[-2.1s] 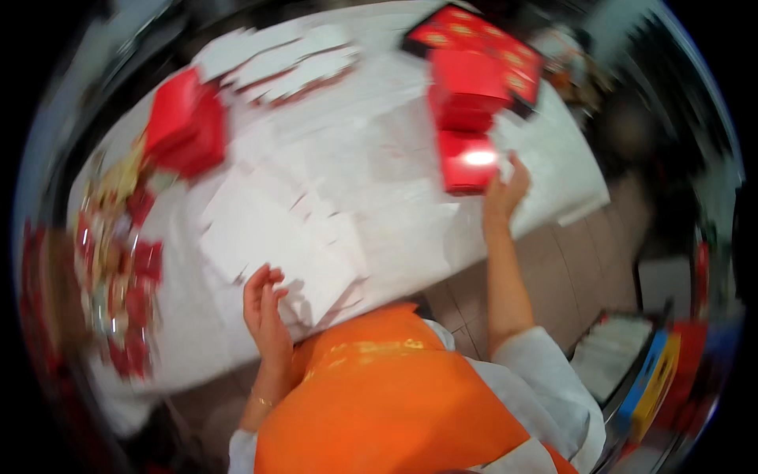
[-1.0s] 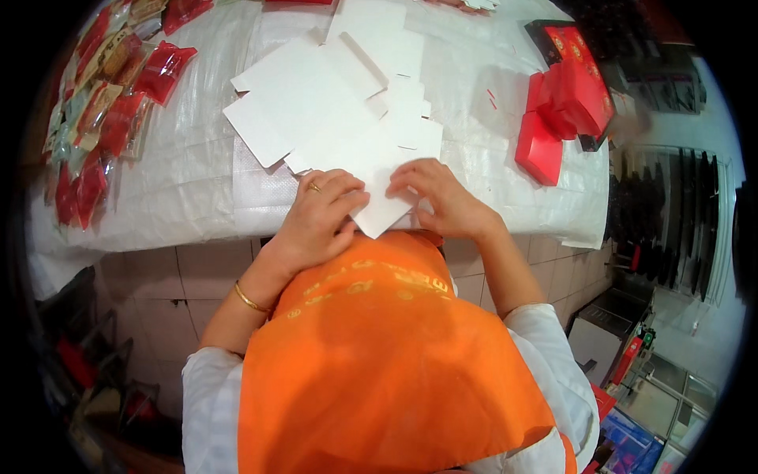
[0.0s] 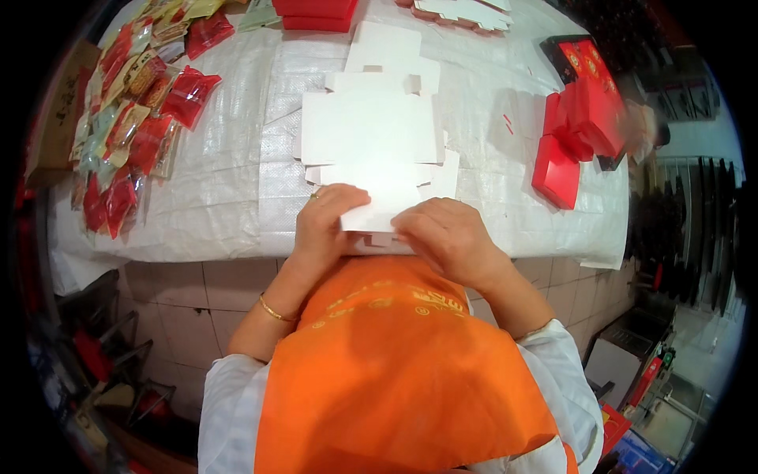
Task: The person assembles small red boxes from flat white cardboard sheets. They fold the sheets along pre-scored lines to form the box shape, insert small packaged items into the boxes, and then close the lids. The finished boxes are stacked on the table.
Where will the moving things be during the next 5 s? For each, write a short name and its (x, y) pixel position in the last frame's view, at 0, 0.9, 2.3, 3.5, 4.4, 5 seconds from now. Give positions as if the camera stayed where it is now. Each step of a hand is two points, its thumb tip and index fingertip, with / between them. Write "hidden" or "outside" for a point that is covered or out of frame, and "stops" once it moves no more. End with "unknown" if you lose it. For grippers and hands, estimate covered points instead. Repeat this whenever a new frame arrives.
red folding cardboard box with white inside: (372, 145) (373, 155) (381, 122) (390, 181) (382, 205) (375, 206)
left hand: (358, 221)/(366, 198) (342, 212)/(352, 195) (353, 161)/(354, 131) (364, 222)/(366, 197) (365, 194)/(366, 183) (364, 211)/(364, 191)
right hand: (410, 244)/(400, 222) (406, 207)/(391, 187) (401, 150)/(402, 128) (418, 223)/(414, 213) (378, 140)/(387, 140) (397, 188)/(387, 181)

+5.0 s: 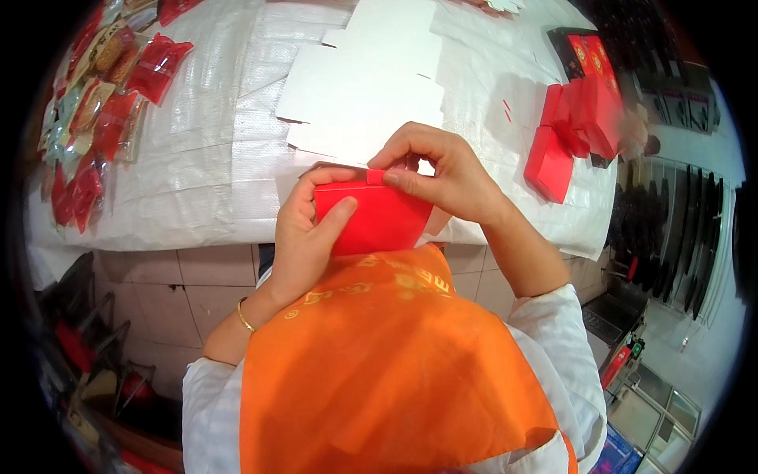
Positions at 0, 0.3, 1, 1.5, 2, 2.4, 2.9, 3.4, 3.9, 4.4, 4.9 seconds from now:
red folding cardboard box with white inside: (373, 213) (374, 215) (378, 219) (370, 215) (371, 215) (368, 215) (362, 213) (359, 214) (357, 213) (358, 213) (366, 213)
left hand: (351, 201)/(352, 178) (352, 207)/(350, 181) (357, 212)/(360, 184) (347, 205)/(345, 180) (335, 201)/(353, 188) (323, 197)/(350, 184) (315, 191)/(343, 176) (308, 189)/(338, 176) (304, 184)/(334, 172) (308, 186)/(339, 177) (330, 167)/(356, 168)
right hand: (390, 177)/(379, 169) (393, 183)/(383, 175) (392, 182)/(373, 167) (393, 176)/(371, 168) (395, 179)/(368, 171) (392, 183)/(367, 172) (394, 180)/(359, 169) (394, 180)/(354, 169) (387, 183)/(349, 170) (398, 195)/(351, 178) (396, 191)/(355, 156)

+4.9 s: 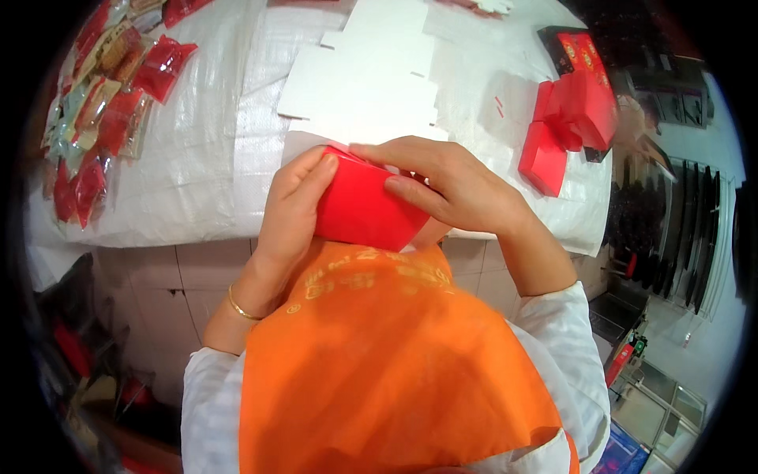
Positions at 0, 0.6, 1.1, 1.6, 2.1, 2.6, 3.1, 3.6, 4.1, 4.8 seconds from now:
red folding cardboard box with white inside: (367, 201) (373, 164) (393, 203) (388, 213) (399, 224) (400, 231) (396, 226) (396, 225) (404, 175) (340, 155)
left hand: (333, 157)/(358, 159) (316, 136)/(305, 94) (345, 144)/(359, 142) (346, 149)/(358, 141) (360, 161)/(369, 150) (354, 169)/(368, 160) (357, 164)/(371, 160) (357, 178)/(374, 166) (295, 134)/(292, 94) (302, 143)/(300, 120)
right hand: (396, 179)/(357, 147) (431, 150)/(433, 91) (452, 150)/(436, 149) (439, 160)/(420, 155) (456, 167)/(438, 163) (452, 184)/(431, 174) (439, 192)/(414, 170) (437, 191)/(412, 177) (451, 159)/(439, 130) (436, 133)/(435, 99)

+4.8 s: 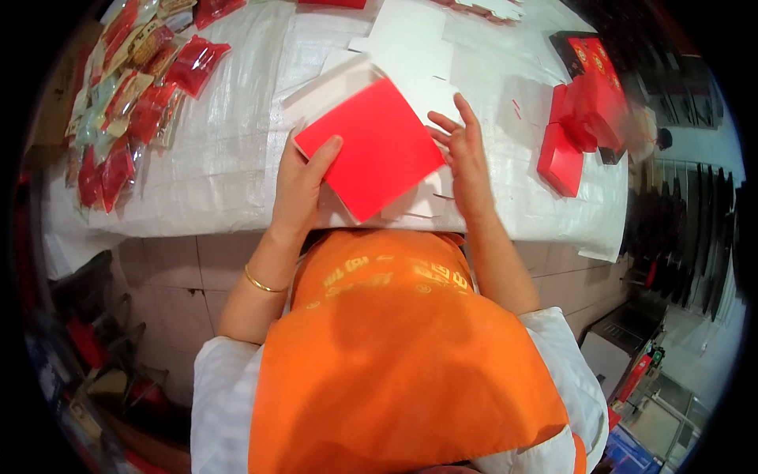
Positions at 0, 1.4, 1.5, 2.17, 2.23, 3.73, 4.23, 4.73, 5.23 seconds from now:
red folding cardboard box with white inside: (370, 148) (304, 209) (293, 210) (261, 188) (257, 187) (389, 227) (432, 213) (435, 199) (435, 197)
red wrapped snack packet: (195, 65) (195, 65) (195, 65) (196, 72) (196, 76) (397, 201) (435, 196) hidden hidden
left hand: (335, 135)/(331, 117) (273, 185)/(290, 188) (255, 183)/(276, 201) (255, 199)/(256, 181) (257, 199)/(253, 176) (328, 213)/(338, 196) (384, 151)/(397, 150) (398, 167)/(404, 156) (394, 164)/(410, 158)
right hand: (458, 127)/(456, 99) (370, 153)/(361, 158) (357, 148)/(355, 161) (222, 81)/(185, 61) (222, 79)/(187, 62) (468, 162)/(445, 141) (465, 186)/(455, 168) (451, 179)/(444, 165) (457, 176)/(442, 166)

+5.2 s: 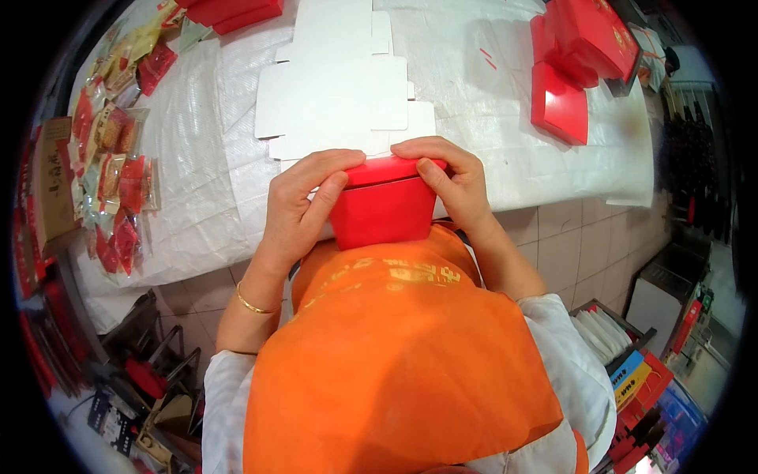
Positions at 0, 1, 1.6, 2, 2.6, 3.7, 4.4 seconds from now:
red folding cardboard box with white inside: (383, 201) (383, 209) (383, 209) (380, 203) (438, 166) (578, 104) (578, 104)
left hand: (338, 173)/(356, 160) (326, 189)/(353, 173) (349, 201)/(355, 180) (348, 184)/(346, 168) (403, 135)/(386, 89) (266, 150)/(253, 128) (269, 118)/(265, 118)
right hand: (419, 161)/(401, 155) (425, 179)/(388, 175) (405, 193)/(390, 178) (398, 171)/(395, 154) (463, 165)/(480, 132) (478, 114)/(473, 96) (418, 108)/(416, 79)

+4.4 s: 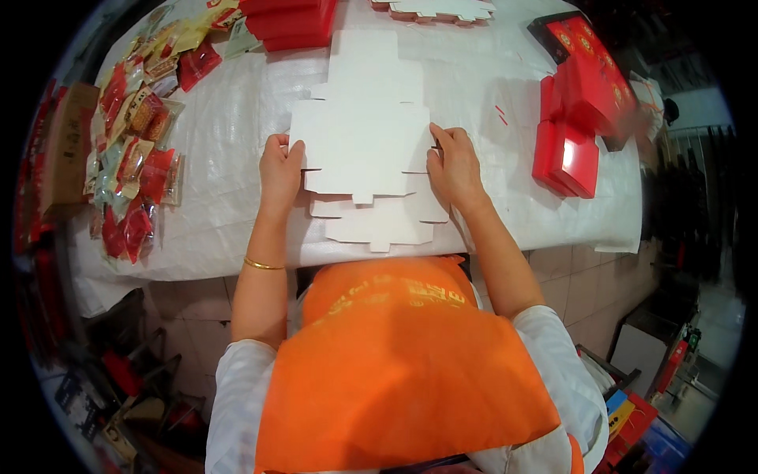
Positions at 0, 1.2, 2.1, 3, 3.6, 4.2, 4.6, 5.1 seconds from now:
flat white die-cut cardboard sheet: (361, 128) (364, 132) (380, 167) (379, 165) (378, 166) (380, 167) stops
left hand: (299, 142)/(294, 141) (350, 187)/(345, 182) (359, 242)/(367, 214) (365, 241)/(366, 228) (363, 244)/(369, 224) (360, 244)/(368, 224) (361, 243)/(366, 228) (365, 239)/(366, 228)
right hand: (434, 153)/(435, 126) (379, 186)/(378, 179) (395, 243)/(387, 214) (387, 242)/(383, 223) (392, 250)/(378, 216) (388, 251)/(382, 220) (387, 250)/(383, 221) (385, 244)/(387, 230)

